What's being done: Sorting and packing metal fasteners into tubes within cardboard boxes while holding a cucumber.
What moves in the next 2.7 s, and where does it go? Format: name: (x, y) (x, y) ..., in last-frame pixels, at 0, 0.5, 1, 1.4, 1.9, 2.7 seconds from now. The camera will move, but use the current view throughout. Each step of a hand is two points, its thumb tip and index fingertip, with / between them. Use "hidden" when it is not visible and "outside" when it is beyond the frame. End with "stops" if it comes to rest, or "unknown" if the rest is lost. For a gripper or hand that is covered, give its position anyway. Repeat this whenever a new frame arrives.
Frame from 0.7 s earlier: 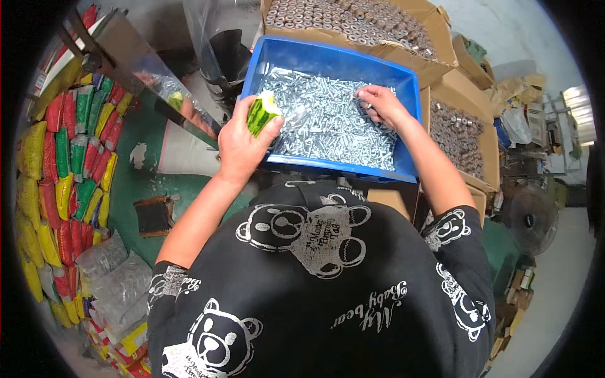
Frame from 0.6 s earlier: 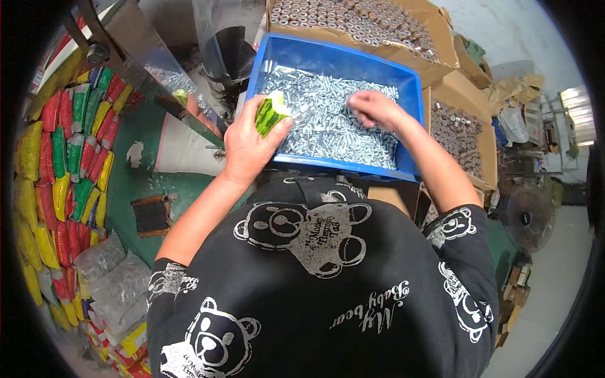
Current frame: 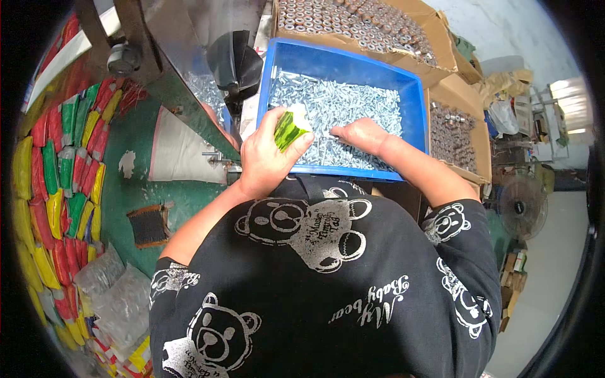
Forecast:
partly eaten green cucumber: (291, 128) (293, 134) (249, 116) (244, 110) (246, 118) (275, 126)
left hand: (311, 138)/(289, 112) (313, 144)/(289, 117) (260, 121)/(247, 103) (254, 114)/(232, 96) (257, 120)/(238, 105) (290, 136)/(266, 115)
right hand: (345, 141)/(341, 137) (284, 67)/(288, 69) (413, 125)/(407, 117) (444, 215)/(443, 214) (453, 214)/(449, 215) (461, 147)/(461, 146)

